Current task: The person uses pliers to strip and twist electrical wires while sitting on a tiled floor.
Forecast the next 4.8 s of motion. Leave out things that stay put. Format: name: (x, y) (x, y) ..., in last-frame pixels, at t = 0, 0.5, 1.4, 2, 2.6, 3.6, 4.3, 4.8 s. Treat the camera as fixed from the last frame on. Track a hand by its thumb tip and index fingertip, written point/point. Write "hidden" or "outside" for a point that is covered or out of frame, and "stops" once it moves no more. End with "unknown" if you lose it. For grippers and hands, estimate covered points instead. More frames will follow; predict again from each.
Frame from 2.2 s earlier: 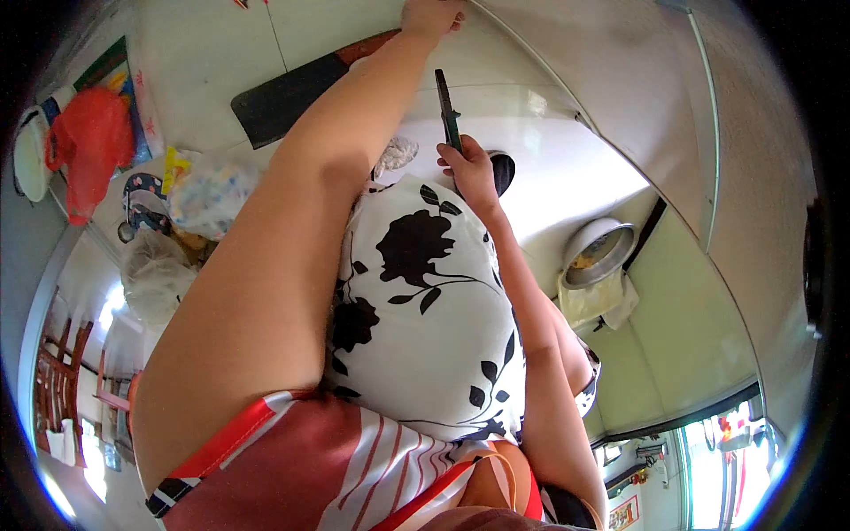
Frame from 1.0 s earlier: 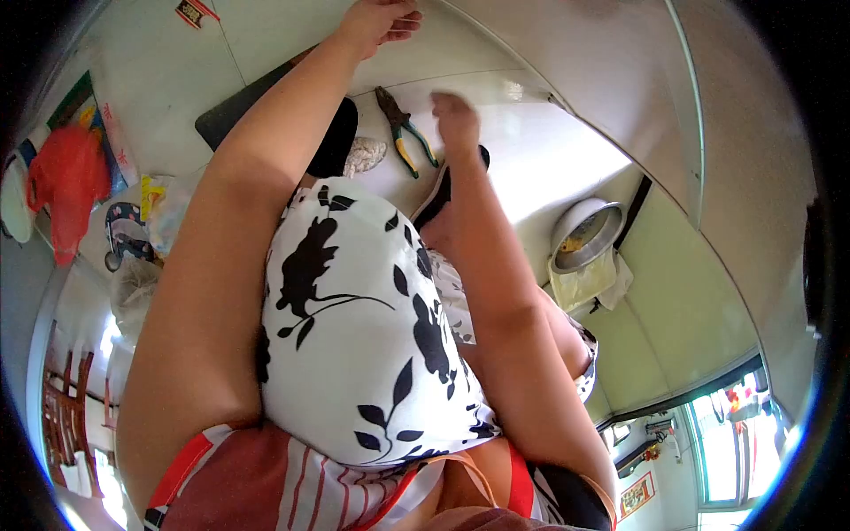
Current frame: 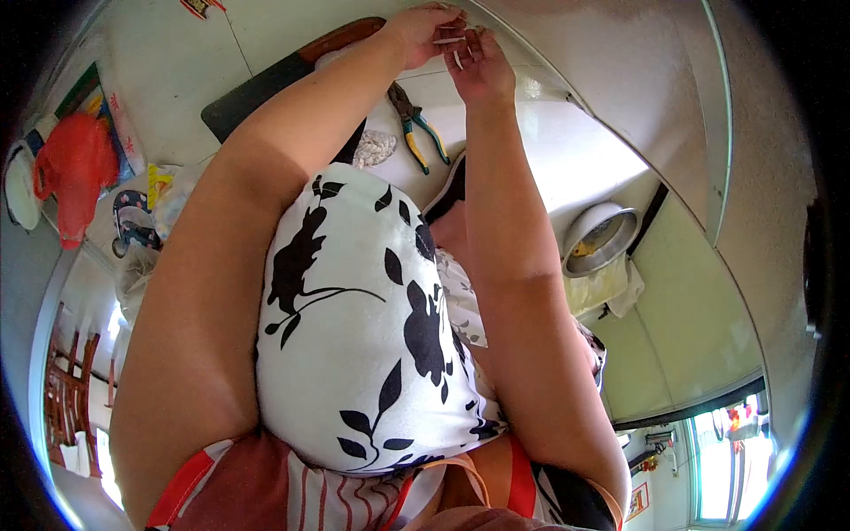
thin white electrical wire: (450, 40) (459, 26) (450, 22) (455, 22) (447, 17) (455, 19) (448, 15) (447, 21)
left hand: (456, 10)/(459, 14) (451, 12)/(451, 19) (441, 11)/(440, 24) (443, 13)/(440, 25) (444, 13)/(440, 15) (439, 17)/(437, 18) (439, 18)/(439, 16) (452, 7)/(451, 11)
right hand: (489, 34)/(479, 32) (487, 35)/(475, 35) (454, 21)/(460, 21) (464, 20)/(469, 23) (450, 21)/(453, 26) (462, 23)/(472, 25) (457, 17)/(454, 22) (462, 13)/(469, 16)

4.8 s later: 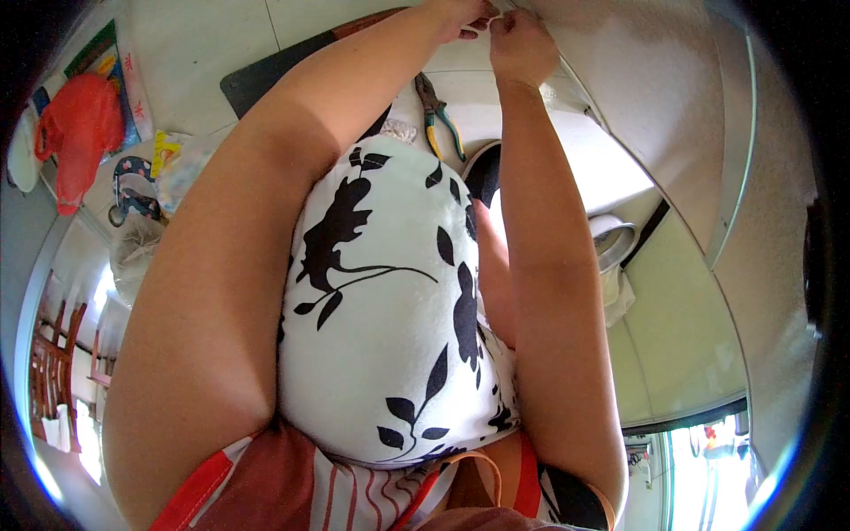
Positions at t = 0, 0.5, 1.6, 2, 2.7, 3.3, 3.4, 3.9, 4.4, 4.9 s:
thin white electrical wire: (486, 23) (502, 28) (483, 23) (496, 34) (492, 24) (486, 31) (488, 30) (500, 32) stops
left hand: (492, 10)/(490, 13) (491, 15)/(488, 15) (482, 14)/(478, 16) (483, 14)/(481, 15) (487, 13)/(488, 16) (486, 16)/(484, 24) (482, 15)/(482, 24) (489, 16)/(484, 23) (490, 40)/(492, 35) (495, 36)/(494, 32)
right hand: (503, 17)/(510, 21) (508, 39)/(513, 40) (495, 23)/(489, 30) (514, 38)/(499, 37) (514, 21)/(505, 25) (494, 34)/(488, 36) (489, 35)/(485, 38) (512, 39)/(503, 40) (504, 42)/(504, 45) (503, 41)/(504, 46)

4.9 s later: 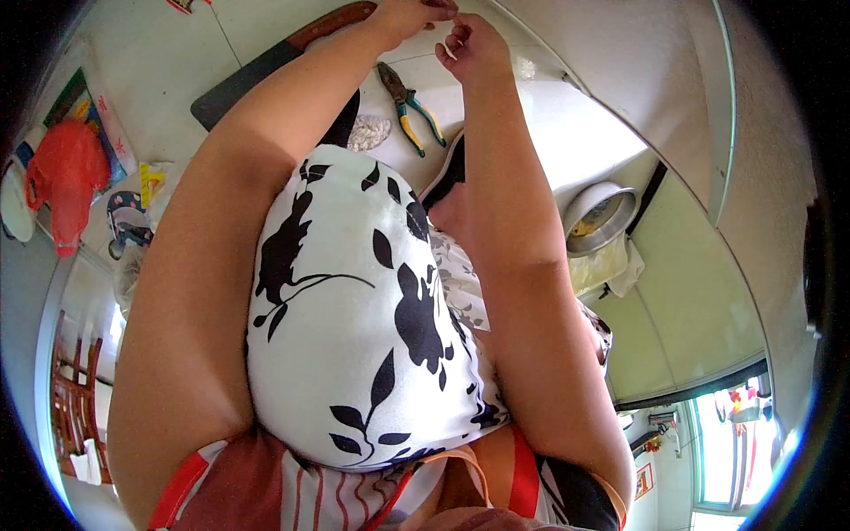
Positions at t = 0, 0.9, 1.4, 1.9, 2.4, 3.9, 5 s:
left hand: (451, 14)/(449, 10) (454, 13)/(451, 14) (453, 14)/(448, 11) (452, 3)/(453, 5) (455, 11)/(452, 10) (458, 27)/(459, 29) (454, 8)/(451, 12)
right hand: (459, 18)/(460, 22) (462, 11)/(468, 8) (471, 13)/(472, 12) (475, 10)/(477, 13) (477, 9)/(478, 11) (469, 13)/(468, 14) (474, 8)/(472, 8)

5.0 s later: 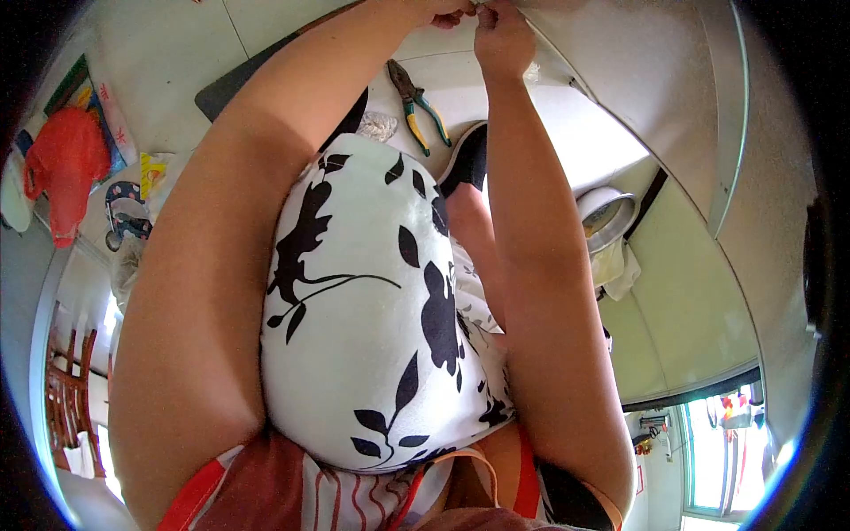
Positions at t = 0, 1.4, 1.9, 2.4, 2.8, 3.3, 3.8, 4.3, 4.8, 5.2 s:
thin white electrical wire: (478, 8) (479, 17) (475, 10) (477, 6) (482, 13) (468, 16) (469, 19) (465, 14) (460, 8) (456, 4)
left hand: (467, 8)/(463, 13) (466, 5)/(460, 13) outside/(466, 7) (464, 1)/(476, 14) (471, 8)/(482, 14) (462, 15)/(455, 18) (464, 9)/(439, 8) (461, 14)/(451, 8) outside (446, 1)/outside
right hand: (488, 10)/(486, 10) (494, 18)/(494, 17) (484, 14)/(488, 16) (477, 13)/(487, 8) (480, 14)/(483, 5) (475, 17)/(483, 20) (463, 23)/(468, 27) (450, 19)/(453, 25) (446, 8)/(454, 11) (450, 7)/outside

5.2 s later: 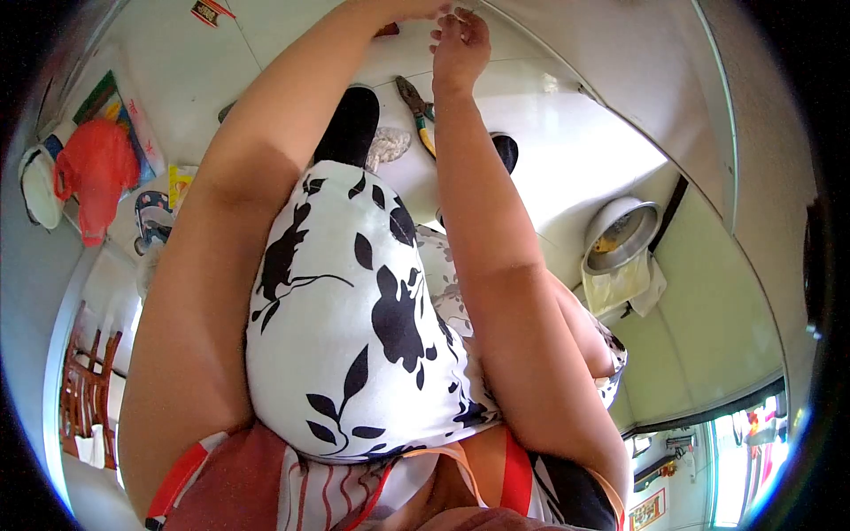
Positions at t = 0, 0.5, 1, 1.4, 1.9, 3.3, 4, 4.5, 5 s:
pliers with green and yellow handles: (420, 113) (420, 113) (420, 113) (420, 113) (428, 100) (448, 86) (498, 69) stops
left hand: (444, 15)/(430, 8) outside/(460, 11) (453, 0)/(458, 16) (452, 1)/(459, 17) (455, 9)/(461, 20) (464, 11)/(471, 19) (455, 22)/(462, 25) (455, 30)/(459, 29) (455, 28)/(455, 35)
right hand: (447, 21)/(453, 14) (470, 9)/(445, 10) (466, 17)/(447, 15) (460, 44)/(443, 52) (421, 136)/(429, 134) (459, 106)/(450, 107) (503, 112)/(509, 111) (505, 102)/(510, 104) (506, 101)/(517, 108)

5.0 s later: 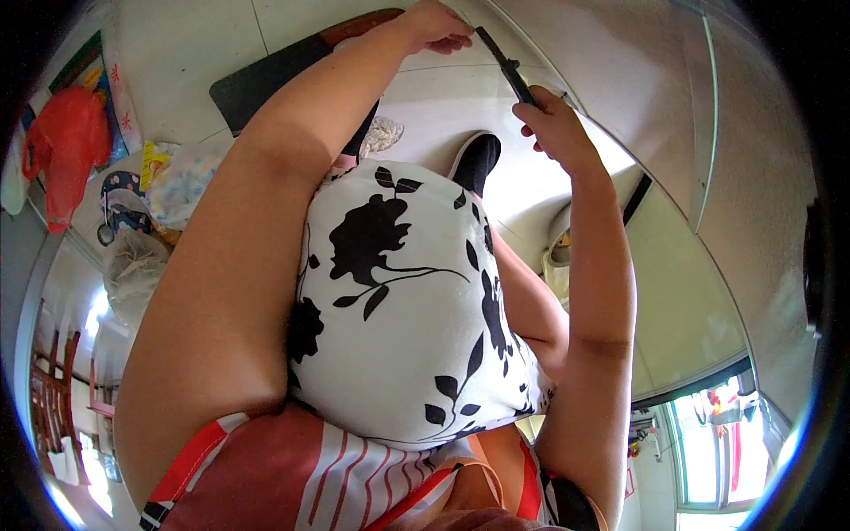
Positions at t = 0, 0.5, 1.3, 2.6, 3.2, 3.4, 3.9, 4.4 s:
pliers with green and yellow handles: (514, 77) (523, 88) (532, 61) (518, 64) (538, 78) (533, 104) (457, 97) (513, 117)
thin white electrical wire: (474, 31) (475, 31) (481, 13) (481, 26) (487, 28) (482, 31) hidden hidden
left hand: (469, 31)/(467, 37) (468, 32)/(459, 39) (472, 18)/(462, 18) (475, 33)/(477, 34) (466, 32)/(466, 34) (464, 33)/(462, 33) (471, 26)/(473, 34) (454, 23)/(458, 29)
right hand: (516, 107)/(520, 113) (527, 102)/(525, 106) (533, 89)/(539, 98) (515, 95)/(517, 91) (537, 106)/(541, 114) (527, 120)/(525, 124) (433, 106)/(428, 107) (500, 154)/(509, 131)

